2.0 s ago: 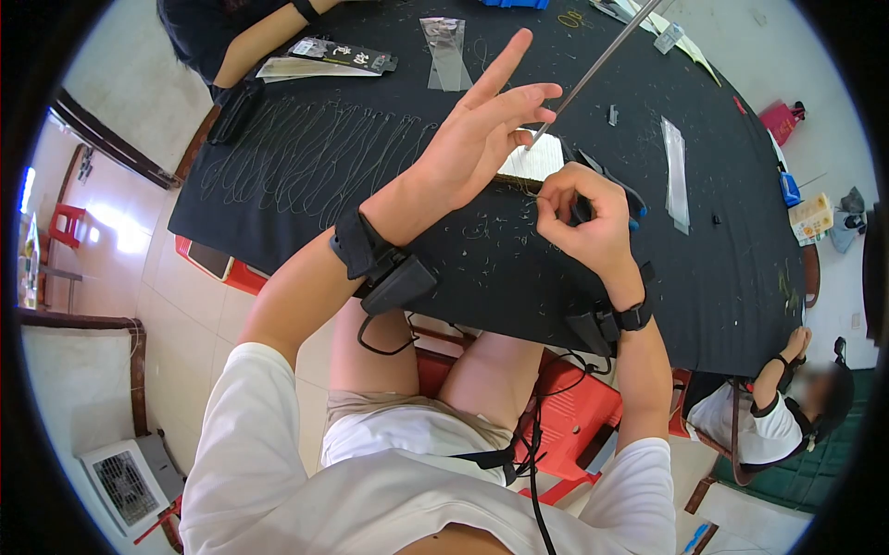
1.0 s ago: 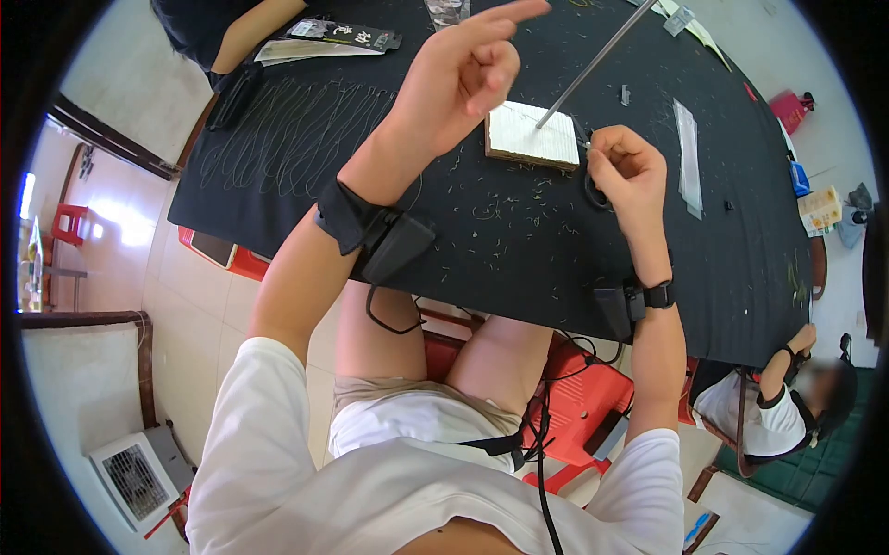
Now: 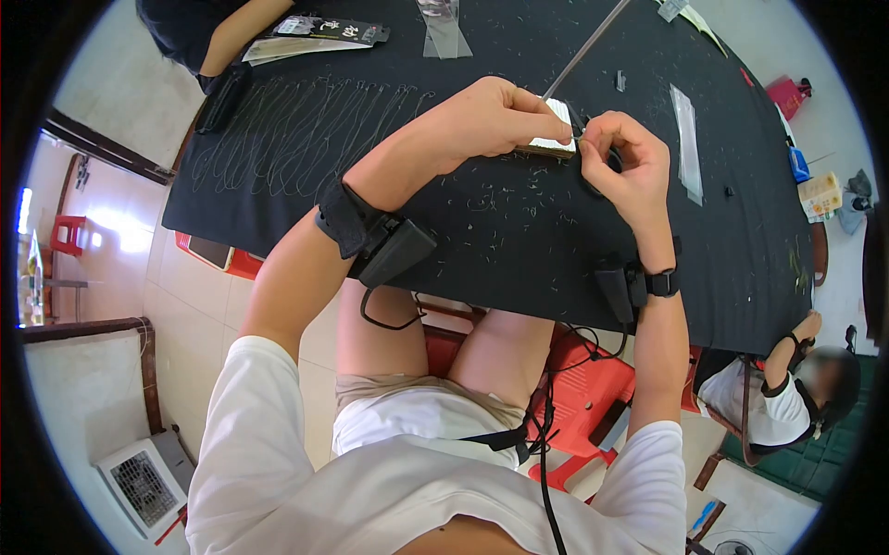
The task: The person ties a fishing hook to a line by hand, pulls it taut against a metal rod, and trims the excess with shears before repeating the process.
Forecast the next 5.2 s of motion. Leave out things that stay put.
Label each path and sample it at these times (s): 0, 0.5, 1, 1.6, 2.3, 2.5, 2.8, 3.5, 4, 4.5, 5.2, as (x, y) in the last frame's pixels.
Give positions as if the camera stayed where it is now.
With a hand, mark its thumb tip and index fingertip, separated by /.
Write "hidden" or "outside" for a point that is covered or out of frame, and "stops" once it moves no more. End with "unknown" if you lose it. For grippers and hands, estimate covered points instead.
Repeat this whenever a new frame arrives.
thin fishing line with hook: (576, 137) (571, 133) (561, 125) (558, 117) (546, 100) (545, 101) (544, 103) (543, 105) (542, 108) (533, 88) (545, 112)
pliers with black and blue handles: (613, 153) (613, 153) (613, 153) (619, 146) (625, 124) (592, 127) (586, 129) (582, 135) (581, 137) (656, 137) (586, 138)
left hand: (563, 130)/(563, 138) (561, 126)/(560, 132) (552, 120)/(549, 121) (547, 111)/(546, 114) (535, 101)/(529, 103) (532, 102)/(523, 102) unknown
right hand: (581, 150)/(585, 140) (584, 143)/(586, 131) (628, 148)/(631, 139) (636, 176)/(643, 166) (639, 160)/(632, 168) (605, 182)/(620, 167) (603, 183)/(618, 170) (601, 182)/(616, 171) (602, 178)/(615, 172) (641, 189)/(648, 182) (608, 183)/(620, 174)

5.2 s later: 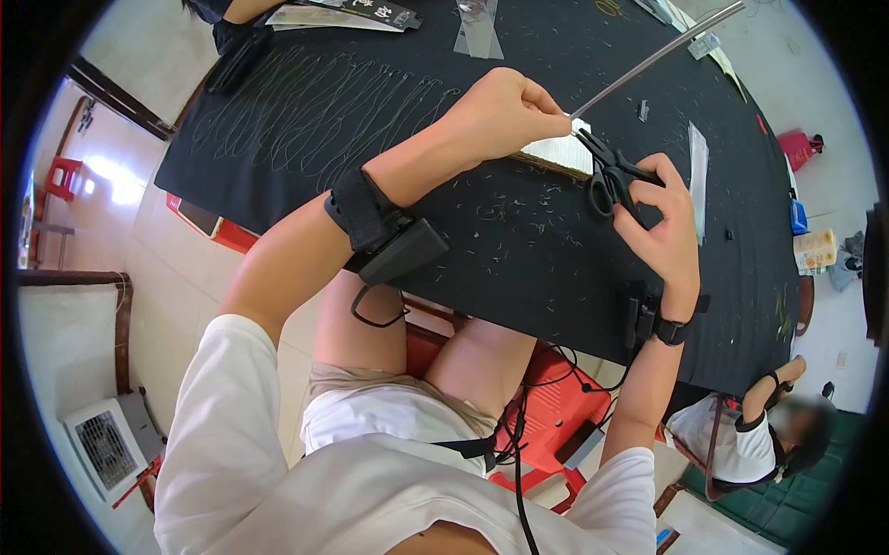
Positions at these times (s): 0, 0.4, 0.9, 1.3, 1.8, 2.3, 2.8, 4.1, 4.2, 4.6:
thin fishing line with hook: (574, 130) (573, 132) (571, 133) (572, 131) (592, 125) (609, 127) (618, 128) (604, 162) stops
pliers with black and blue handles: (615, 166) (609, 166) (608, 167) (607, 167) (614, 161) (621, 165) (622, 166) (638, 168) (639, 179) (639, 179)
left hand: (570, 127)/(554, 121) (565, 131)/(552, 127) (563, 131)/(550, 125) (566, 130)/(553, 125) (585, 122)/(577, 121) (599, 117)/(598, 129) (605, 117)/(611, 136) (599, 154)/(594, 160) (597, 160)/(592, 164) (591, 155)/(591, 158)
right hand: (623, 212)/(636, 205) (618, 211)/(632, 204) (617, 208)/(631, 202) (619, 207)/(631, 206) (627, 212)/(635, 216) (641, 222)/(633, 227) (649, 229)/(637, 233) (643, 182)/(655, 187) (648, 171)/(657, 174) (607, 180)/(614, 173)

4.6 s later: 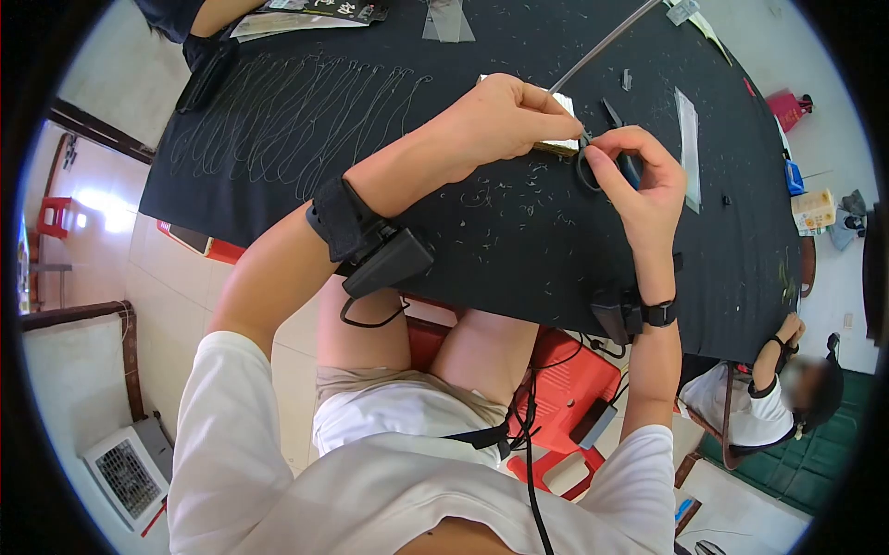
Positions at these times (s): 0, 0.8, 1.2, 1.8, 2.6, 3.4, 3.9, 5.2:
thin fishing line with hook: (583, 139) (587, 146) (584, 150) (574, 132) (558, 73) (555, 70) (555, 70) (553, 78)
black scissors: (588, 165) (588, 165) (588, 165) (593, 154) (678, 118) (598, 140) stops
left hand: (573, 129)/(573, 133) (578, 137)/(576, 147) (574, 145)/(572, 152) (567, 127)/(562, 131) (553, 66)/(551, 75) (552, 67)/(546, 72) (551, 66)/(547, 73) (549, 73)/(548, 78)
right hand: (592, 154)/(599, 146) (594, 159)/(599, 156) (594, 163)/(599, 160) (606, 174)/(620, 168) (682, 134)/(642, 117) (594, 169)/(621, 167) (595, 170)/(623, 166) (595, 172)/(621, 174)

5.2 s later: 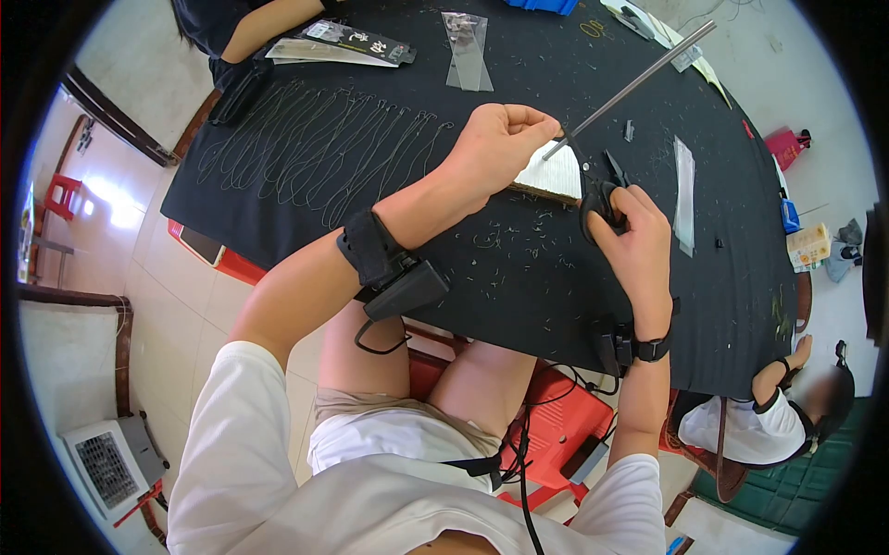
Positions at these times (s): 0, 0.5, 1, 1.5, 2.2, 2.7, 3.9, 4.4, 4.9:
thin fishing line with hook: (563, 129) (563, 126) (564, 128) (565, 128) (573, 132) (581, 193) (577, 157) (560, 118) (560, 119)
black scissors: (593, 187) (592, 185) (589, 186) (590, 184) (606, 190) (638, 186) (625, 186) (605, 179) (593, 184)
left hand: (559, 125)/(558, 129) (558, 124)/(557, 128) (560, 123)/(558, 127) (561, 123)/(560, 127) (568, 128)/(568, 131) (579, 181)/(579, 183) (573, 155)/(568, 154) (555, 121)/(550, 124) (553, 123)/(547, 125)
right hand: (595, 215)/(619, 217) (594, 215)/(618, 216) (591, 214)/(612, 220) (592, 213)/(612, 216) (591, 206)/(611, 227) (625, 183)/(623, 191) (607, 197)/(619, 213) (597, 211)/(622, 209) (592, 217)/(616, 210)

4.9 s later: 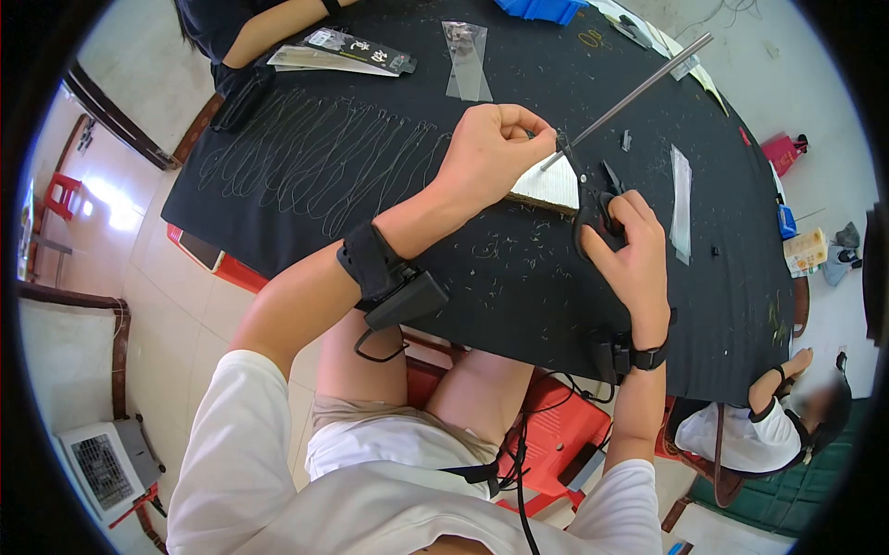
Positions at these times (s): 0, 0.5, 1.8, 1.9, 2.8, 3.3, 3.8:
thin fishing line with hook: (558, 135) (561, 141) (559, 141) (560, 141) (572, 140) (588, 168) (596, 191)
black scissors: (590, 198) (591, 203) (587, 202) (587, 202) (607, 201) (592, 212) (589, 222)
left hand: (551, 139)/(546, 141) (554, 145)/(548, 143) (556, 143)/(551, 142) (556, 143)/(551, 143) (568, 138)/(565, 139) (585, 162)/(587, 164) (590, 184)/(591, 184)

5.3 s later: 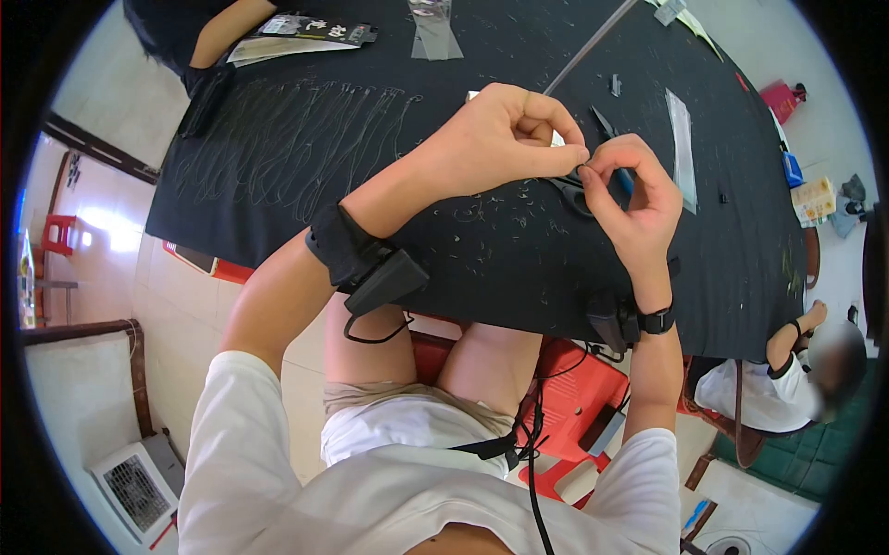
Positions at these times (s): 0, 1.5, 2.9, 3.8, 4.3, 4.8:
thin fishing line with hook: (585, 164) (215, 189) (395, 161) hidden hidden hidden
left hand: (574, 156)/(571, 156) (182, 261)/(184, 253) (355, 252)/(352, 243) (498, 238)/(509, 233) (482, 222)/(503, 207) (490, 228)/(509, 219)
right hand: (583, 176)/(595, 172) (280, 108)/(285, 104) (440, 90)/(454, 79) (754, 263)/(751, 270) (753, 229)/(754, 249) (778, 233)/(777, 243)

